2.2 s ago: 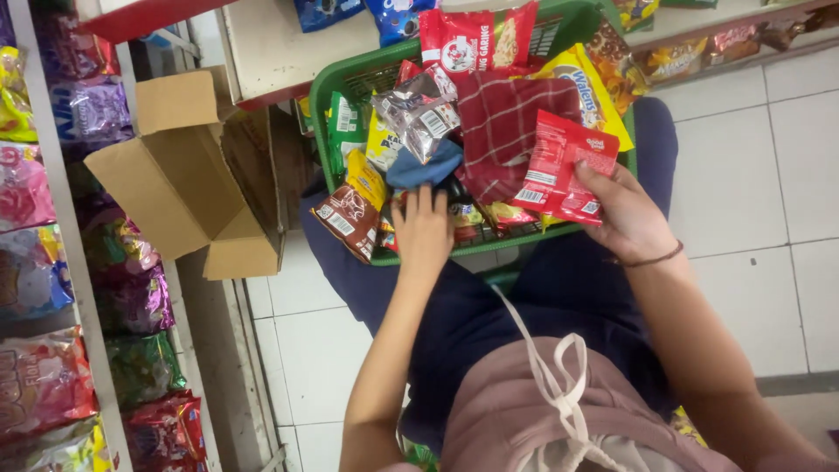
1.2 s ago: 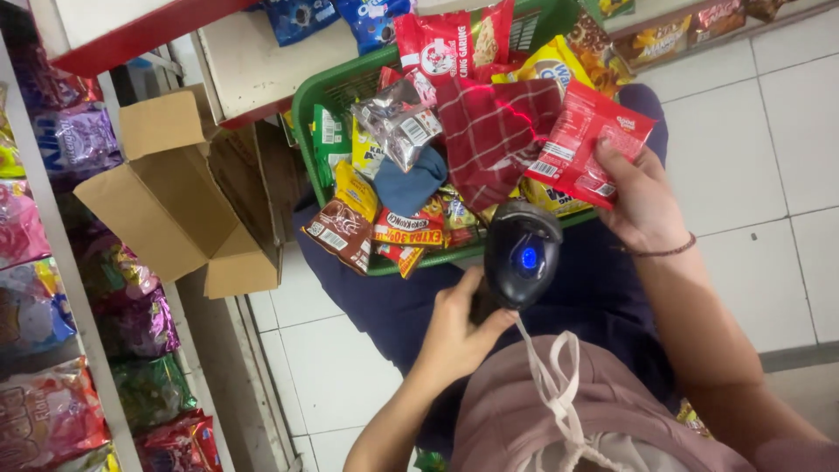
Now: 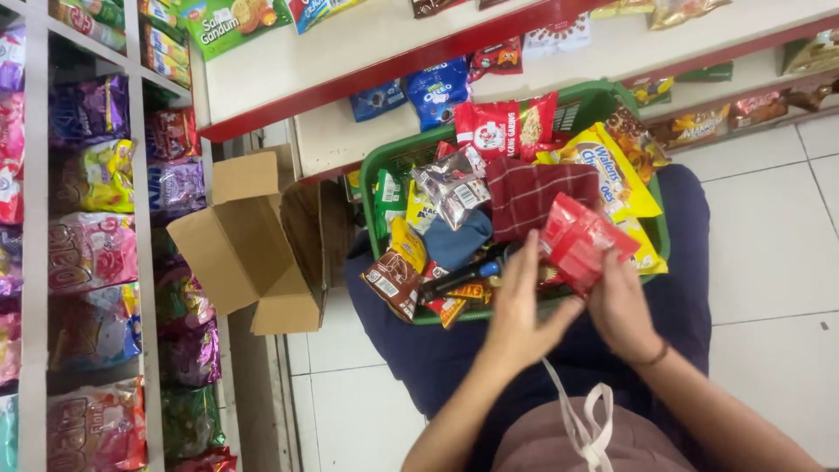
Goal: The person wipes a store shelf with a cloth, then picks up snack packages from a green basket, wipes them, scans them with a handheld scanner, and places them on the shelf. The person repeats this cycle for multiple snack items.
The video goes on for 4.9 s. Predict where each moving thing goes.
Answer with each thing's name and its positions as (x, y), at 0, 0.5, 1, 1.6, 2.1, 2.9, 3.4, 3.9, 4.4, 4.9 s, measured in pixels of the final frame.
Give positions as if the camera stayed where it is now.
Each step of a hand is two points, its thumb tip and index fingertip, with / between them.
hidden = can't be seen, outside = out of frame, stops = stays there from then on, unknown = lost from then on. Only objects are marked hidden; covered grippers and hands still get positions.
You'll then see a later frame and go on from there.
small red snack packet: (585, 244) (535, 259) (539, 82) hidden hidden hidden hidden hidden hidden hidden
red plaid cloth: (537, 194) (537, 194) (537, 194) (537, 194) (537, 194) (513, 218) (591, 193) (668, 189) (624, 187) (503, 178)
blue cloth: (458, 240) (458, 240) (458, 240) (458, 240) (458, 240) (458, 240) (458, 240) (458, 240) (427, 237) (335, 298)
silver foil snack packet: (452, 187) (452, 187) (452, 187) (452, 187) (452, 187) (442, 195) (416, 207) (455, 195) (424, 189) (424, 189)
left hand: (581, 301)/(532, 231) (526, 257)/(529, 249) (435, 148)/(425, 132) (437, 122)/(417, 89) (441, 125)/(414, 94) (446, 229)/(447, 189) (398, 232)/(398, 204) (449, 223)/(437, 193) (436, 258)/(417, 236) (335, 317)/(317, 296)
right hand: (597, 264)/(587, 248) (541, 282)/(545, 233) (553, 67)/(560, 57) (519, 72)/(524, 63) (515, 74)/(519, 73) (525, 244)/(517, 191) (621, 190)/(643, 156) (705, 194)/(746, 165) (657, 188)/(691, 155) (535, 197)/(530, 159)

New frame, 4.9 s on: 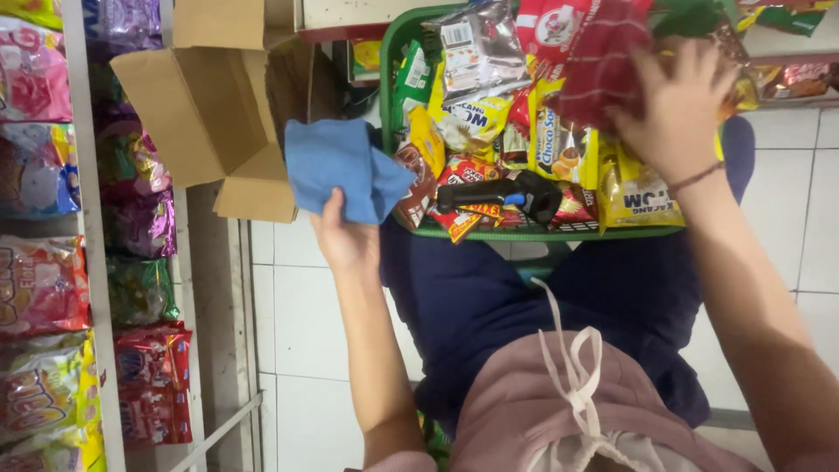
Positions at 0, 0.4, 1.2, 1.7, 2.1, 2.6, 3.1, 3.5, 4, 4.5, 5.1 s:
red plaid cloth: (611, 66) (625, 88) stops
blue cloth: (343, 170) (348, 202) (301, 185) (301, 203) (299, 201) (307, 203) (495, 165) (487, 147) (453, 173) (434, 164) (451, 121)
silver foil snack packet: hidden hidden hidden hidden (446, 170) (477, 128) (614, 162) (595, 188) (580, 183) (530, 229) (681, 176)
yellow and brown Gery snack packet: (418, 168) (421, 174) (355, 150) (347, 164) (347, 160) (348, 151) (427, 123) (504, 128) stops
left hand: (340, 192)/(320, 163) (341, 222)/(325, 197) (352, 186)/(318, 170) (343, 200)/(308, 186) (342, 197)/(308, 186) (356, 198)/(326, 189) (473, 199)/(475, 168) (501, 178)/(489, 156) (495, 194)/(477, 183) (491, 190)/(471, 169) (457, 143)/(448, 136)
right hand: (616, 110)/(639, 55) (414, 157)/(447, 94) (456, 177)/(439, 160) (460, 190)/(451, 184) (458, 168)/(457, 157) (494, 105)/(495, 88) (649, 100)/(623, 111) (630, 129)/(593, 124) (573, 204)/(591, 165) (545, 242)/(548, 185) (648, 200)/(664, 178)

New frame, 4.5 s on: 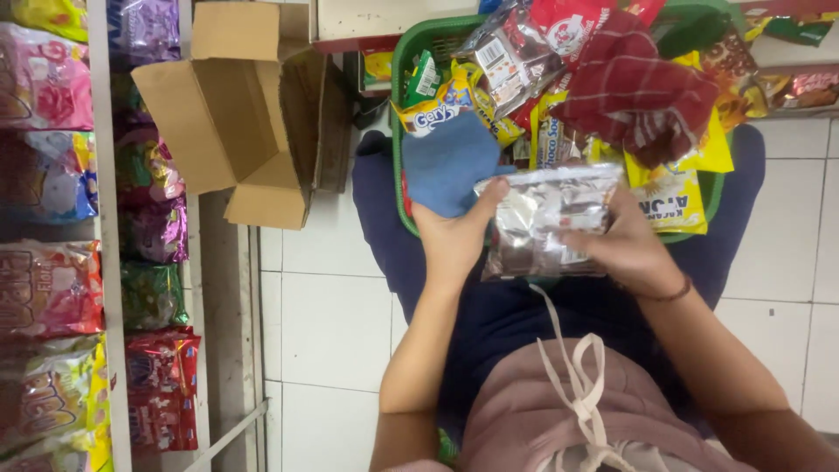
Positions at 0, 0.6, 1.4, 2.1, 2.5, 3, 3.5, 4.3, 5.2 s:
blue cloth: (450, 163) (468, 121) (489, 142) (501, 154) (477, 123) (464, 92) (456, 100) (474, 119) (529, 192)
silver foil snack packet: (551, 223) (690, 177) (737, 144) (727, 132) (721, 139) (698, 167) stops
pale yellow Hello Panda packet: hidden hidden hidden hidden (540, 191) (540, 191) (529, 190) (565, 189) (638, 194)
yellow Choco Soes packet: (556, 136) (556, 136) (566, 120) (563, 79) stops
dark red and gold Garuda packet: hidden (593, 206) (593, 206) (584, 195) (574, 169) (559, 129) (548, 118) hidden (563, 162)
left hand: (508, 187)/(488, 167) (472, 143)/(463, 136) (536, 133)/(555, 106) (555, 200)/(553, 175) (539, 144)/(540, 132) (530, 104)/(532, 93) (521, 103)/(522, 92) (529, 167)/(534, 143) (520, 167)/(521, 159)
right hand: (559, 241)/(563, 185) (661, 202)/(678, 180) (704, 161)/(737, 136) (695, 148)/(722, 123) (685, 161)/(776, 137) (559, 195)/(553, 183) (528, 194)/(535, 176) (594, 194)/(588, 181) (624, 208)/(633, 191)

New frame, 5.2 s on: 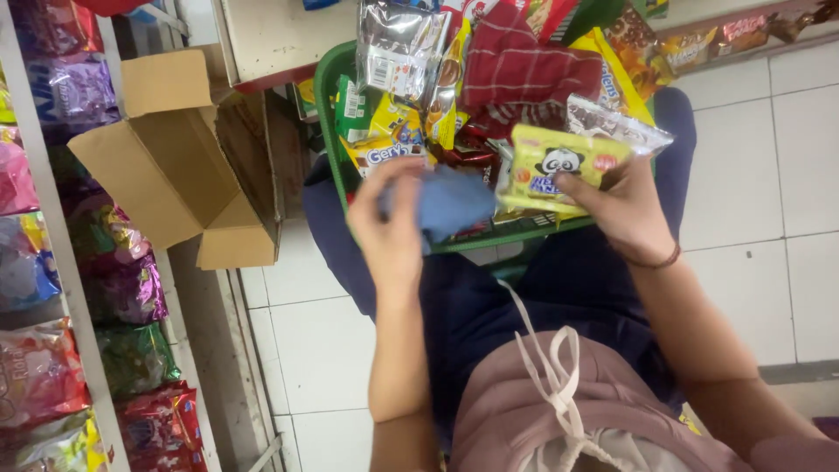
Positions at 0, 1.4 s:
blue cloth: (443, 203) (532, 219)
left hand: (425, 182)/(428, 171) (535, 257)/(542, 233)
right hand: (553, 188)/(558, 169) (655, 156)/(593, 124)

